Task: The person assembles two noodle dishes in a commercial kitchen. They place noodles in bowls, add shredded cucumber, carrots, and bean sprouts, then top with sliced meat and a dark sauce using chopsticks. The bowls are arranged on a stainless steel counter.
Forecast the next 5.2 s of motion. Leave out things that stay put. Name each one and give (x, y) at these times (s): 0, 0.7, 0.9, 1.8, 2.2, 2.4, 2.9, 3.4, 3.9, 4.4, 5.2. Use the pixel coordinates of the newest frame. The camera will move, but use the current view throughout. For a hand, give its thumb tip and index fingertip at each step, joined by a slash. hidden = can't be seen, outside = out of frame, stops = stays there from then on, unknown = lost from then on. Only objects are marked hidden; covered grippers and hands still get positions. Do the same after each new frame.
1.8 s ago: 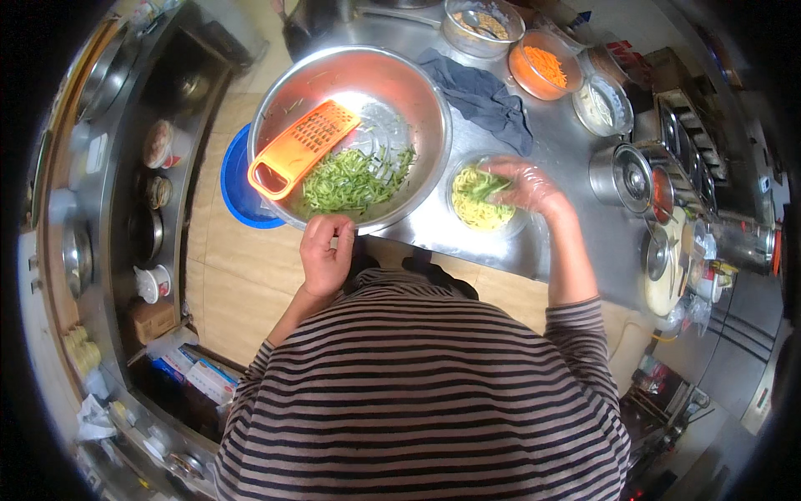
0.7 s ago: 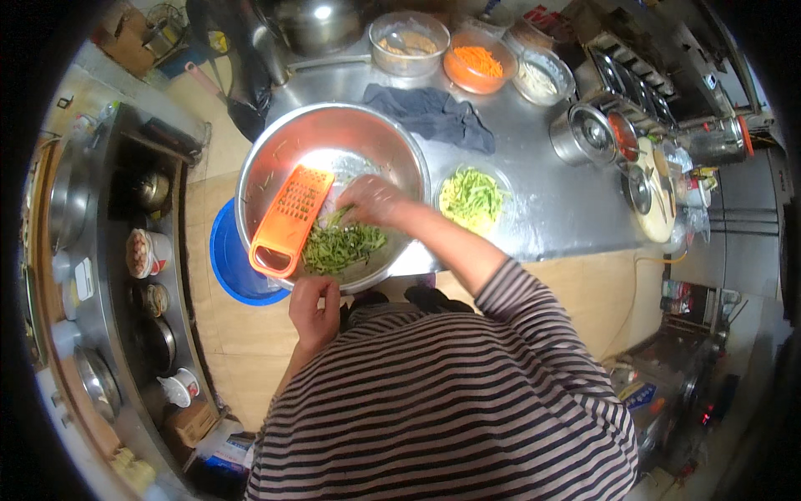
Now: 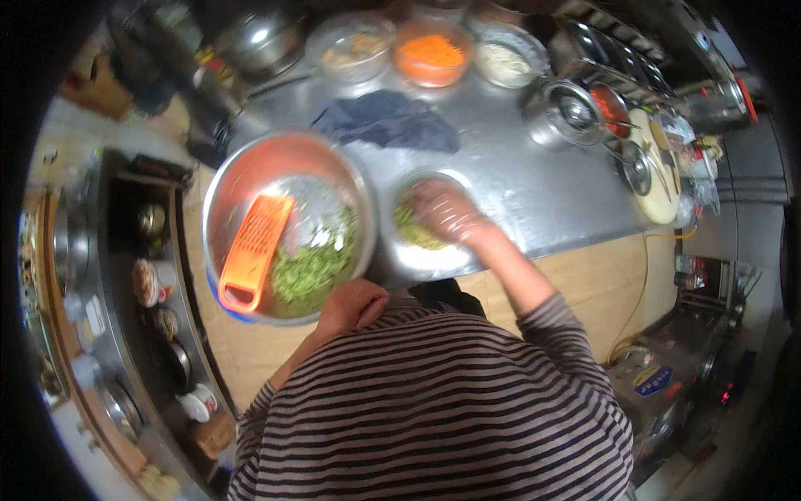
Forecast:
clear plastic bowl of noodles: (428, 217) (437, 180) stops
handful of shredded cucumber: (411, 204) (430, 169) stops
handful of shredded carrot: hidden hidden hidden (416, 45) (431, 31) (423, 43) (442, 47) (427, 198) (451, 188) (449, 202) (436, 201)
left hand: (381, 300)/(377, 290) (401, 228)/(405, 232) (401, 223)/(407, 227) (410, 220)/(415, 222) (408, 219)/(412, 225) (409, 221)/(415, 223) (412, 219)/(419, 222) (416, 218)/(417, 226) (440, 218)/(437, 195) (442, 226)/(437, 199) (421, 224)/(414, 216)
right hand: (424, 210)/(413, 198) (484, 58)/(480, 57) (433, 51)/(432, 43) (423, 43)/(425, 36) (432, 32)/(431, 29) (422, 47)/(425, 38) (444, 43)/(442, 40) (442, 204)/(426, 184) (461, 169)/(455, 163) (454, 118)/(446, 111) (479, 67)/(479, 63)

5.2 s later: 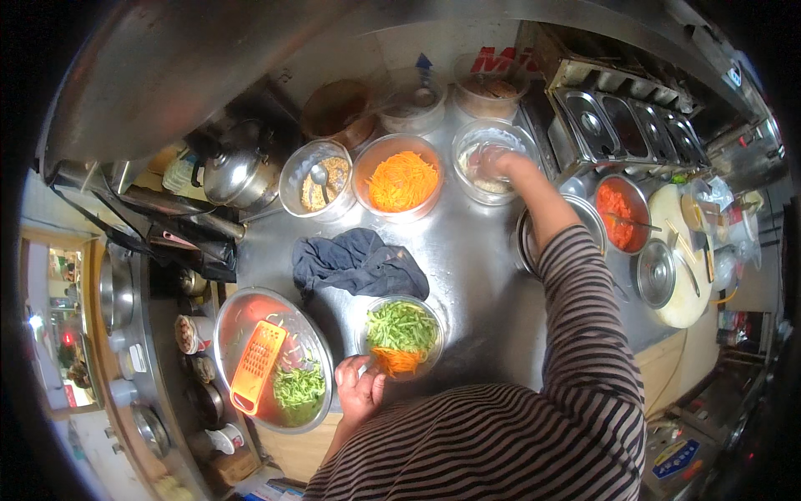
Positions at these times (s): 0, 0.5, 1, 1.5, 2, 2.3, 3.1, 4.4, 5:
small handful of shredded chicken: hidden (482, 176) (502, 161) (427, 318) (424, 331) (431, 333) hidden hidden hidden
left hand: (383, 375)/(377, 368) (379, 370)/(373, 364) (375, 377)/(370, 373) (377, 378)/(372, 374) (419, 366)/(421, 352) (421, 363)/(432, 347) (468, 394)/(462, 398) (299, 459)/(303, 454) (321, 481)/(326, 482)
right hand: (476, 173)/(479, 164) (485, 191)/(480, 178) (499, 161)/(508, 147) (439, 314)/(421, 300) (430, 318)/(424, 315) (454, 247)/(449, 236) (473, 214)/(468, 210) (296, 403)/(292, 401) (193, 430)/(195, 428)

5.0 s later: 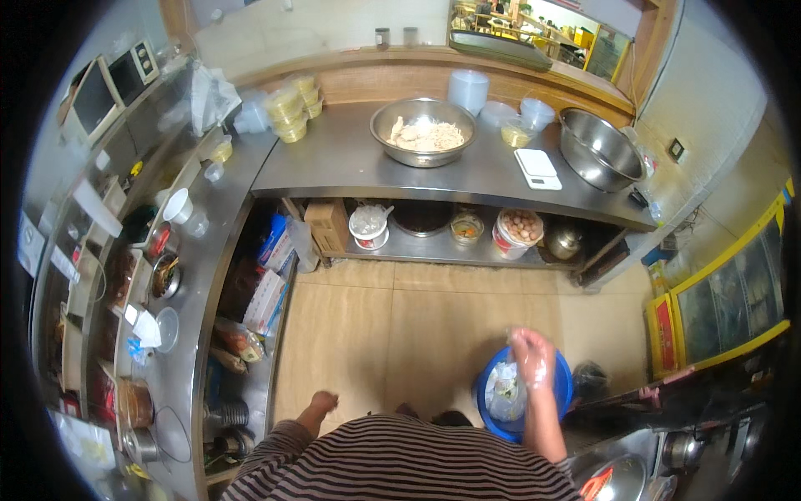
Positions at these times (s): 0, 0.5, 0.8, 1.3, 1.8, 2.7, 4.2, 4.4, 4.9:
large handful of shredded chicken: hidden hidden (437, 134) (449, 138) (456, 129) (438, 147) (517, 213) (554, 399) outside
left hand: (328, 398)/(326, 402) (316, 361)/(310, 363) (315, 358)/(314, 367) (320, 300)/(320, 308) (302, 291)/(304, 297) (301, 264)/(297, 269) (498, 188)/(518, 197) (554, 359)/(569, 375) outside
right hand: (509, 336)/(508, 334) (451, 130)/(452, 132) (441, 130)/(440, 127) (450, 136)/(449, 133) (453, 126)/(461, 127) (427, 145)/(437, 145) (532, 207)/(532, 198) (569, 415)/(578, 402) outside

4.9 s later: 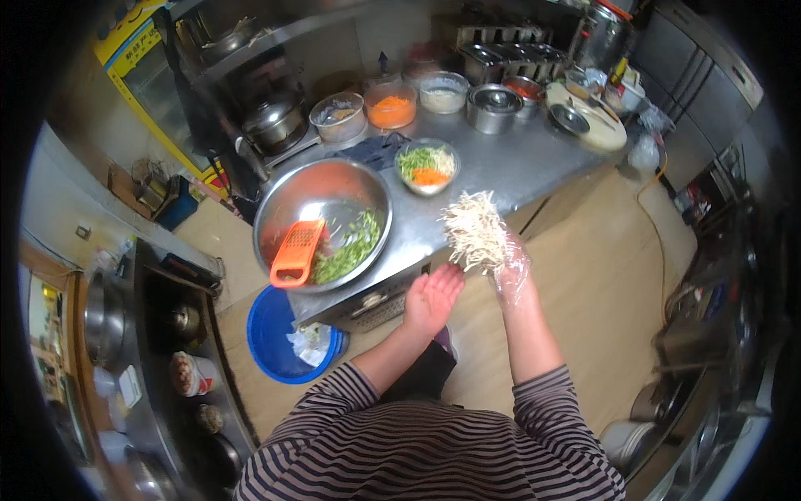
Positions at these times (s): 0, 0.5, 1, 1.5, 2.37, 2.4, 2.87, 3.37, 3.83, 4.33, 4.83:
clear plastic bowl of noodles: (427, 167) (427, 167) (423, 172) (452, 267) outside outside outside stops
large handful of shredded chicken: (474, 230) (480, 100) (434, 115) hidden hidden hidden hidden hidden hidden hidden hidden
left hand: (425, 274)/(447, 265) (433, 252)/(448, 250) (431, 207)/(432, 212) (458, 302)/(461, 297) outside outside outside outside unknown
right hand: (486, 217)/(471, 207) (486, 91)/(475, 88) (441, 92)/(439, 87) (394, 132)/(389, 139) outside outside outside outside outside unknown

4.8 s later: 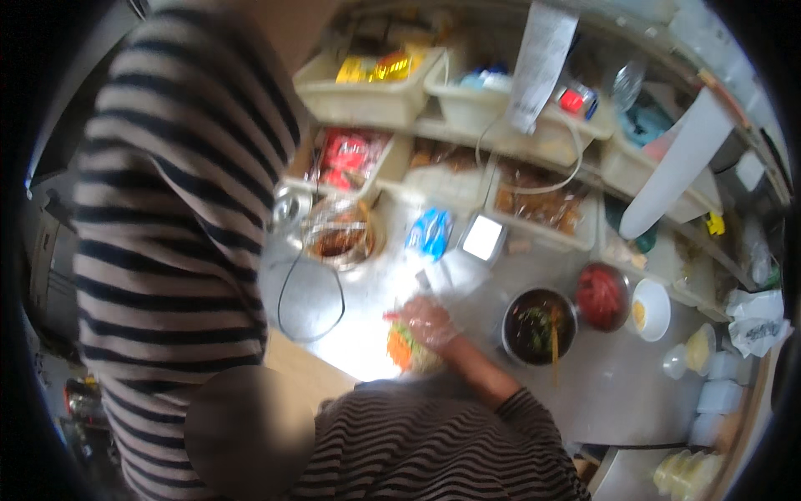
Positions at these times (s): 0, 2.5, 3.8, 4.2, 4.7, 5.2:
clear plastic bowl of noodles: (413, 344) (413, 344) (413, 344) (413, 344) (420, 335) (421, 328)
brown braised egg: hidden hidden (403, 254) (456, 320) (445, 322) (435, 324)

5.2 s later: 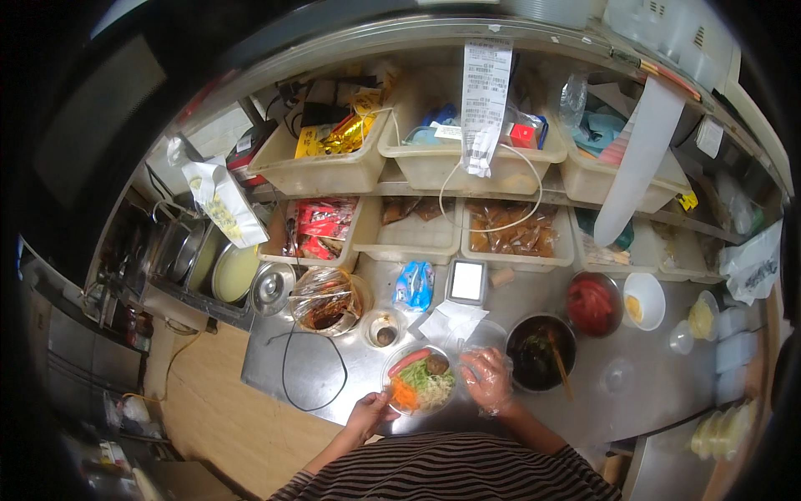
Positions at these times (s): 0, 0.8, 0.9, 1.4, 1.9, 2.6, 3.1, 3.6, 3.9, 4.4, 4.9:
clear plastic bowl of noodles: (421, 381) (422, 379) (422, 379) (422, 379) (427, 381) (433, 387) (440, 408) stops
pair of wooden chopsticks: (559, 363) (559, 363) (559, 363) (559, 363) (559, 363) (571, 355) (566, 379) (567, 375) (556, 386) (561, 357) (573, 348)
left hand: (385, 393)/(388, 400) (363, 388)/(367, 406) (362, 387)/(367, 406) (363, 388)/(367, 408) (361, 388)/(374, 398) (379, 397)/(384, 397) (384, 416)/(389, 416) (386, 415)/(393, 412) (391, 414)/(398, 414) stops
right hand: (466, 370)/(466, 358) (473, 369)/(474, 357) (471, 369)/(472, 358) (473, 367)/(473, 359) (489, 396)/(486, 399) (568, 352)/(570, 348) (567, 383)/(564, 374) (573, 377)/(570, 369) (560, 384)/(558, 376) (567, 354)/(566, 347) (595, 353)/(592, 340)

